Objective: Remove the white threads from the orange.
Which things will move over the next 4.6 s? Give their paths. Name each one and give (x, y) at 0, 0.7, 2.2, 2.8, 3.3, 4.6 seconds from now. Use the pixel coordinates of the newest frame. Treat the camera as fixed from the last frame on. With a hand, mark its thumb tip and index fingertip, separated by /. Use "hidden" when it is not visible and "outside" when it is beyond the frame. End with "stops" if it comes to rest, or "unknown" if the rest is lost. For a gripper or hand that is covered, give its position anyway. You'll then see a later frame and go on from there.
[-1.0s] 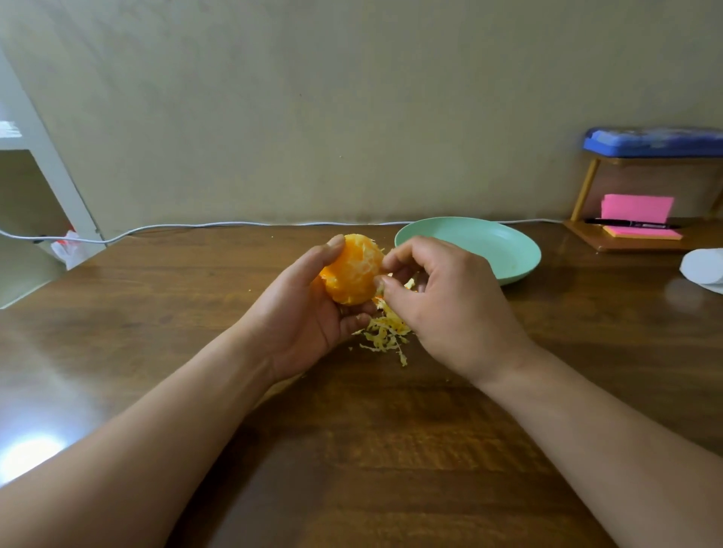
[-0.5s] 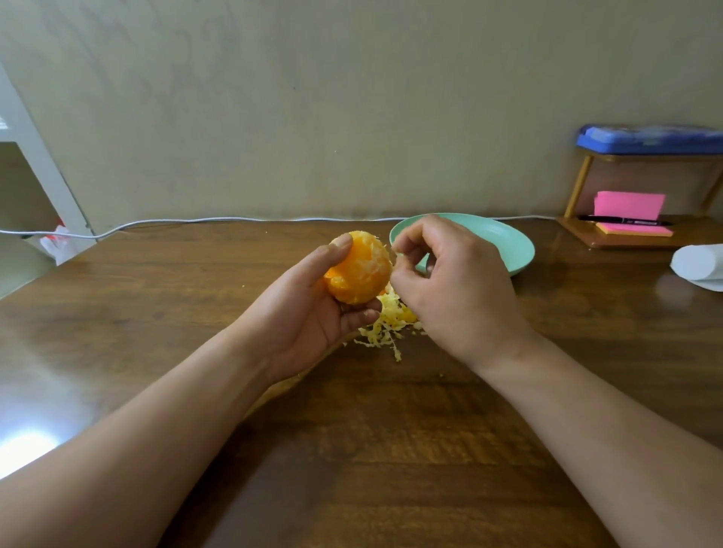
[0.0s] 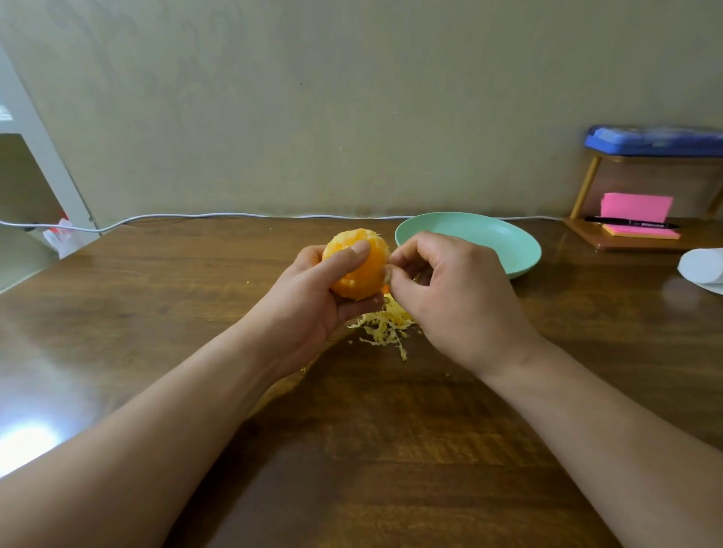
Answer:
peeled orange: (357, 263) (360, 256) (357, 254) (364, 255) (353, 252) (365, 285)
left hand: (367, 248)/(357, 253) (391, 265)/(348, 233) (364, 255)/(350, 237) (392, 278)/(353, 233) (346, 238)/(352, 243) (388, 320)/(369, 253)
right hand: (389, 266)/(392, 267) (398, 270)/(405, 279) (407, 258)/(399, 258) (399, 276)/(407, 281) (409, 268)/(391, 280) (377, 273)/(387, 268)

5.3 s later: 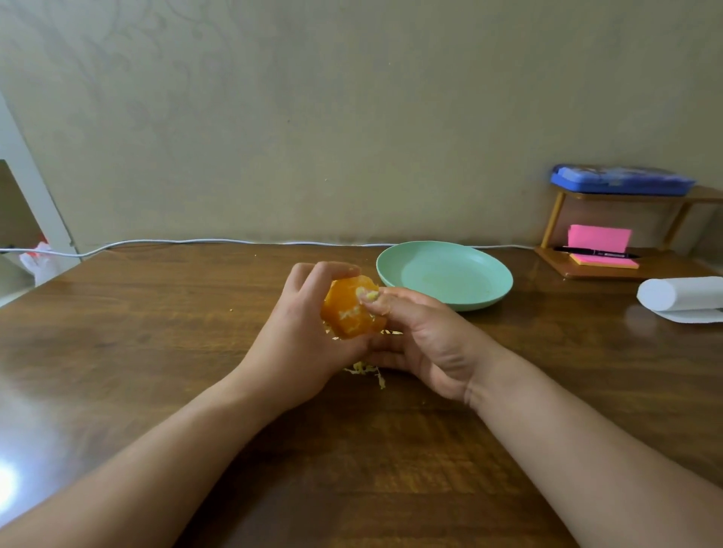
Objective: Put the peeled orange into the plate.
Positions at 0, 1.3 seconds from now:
peeled orange: (354, 306) (441, 265)
left hand: (377, 339)/(357, 270) (342, 300)/(327, 256)
right hand: (359, 297)/(355, 295) (424, 279)/(446, 243)

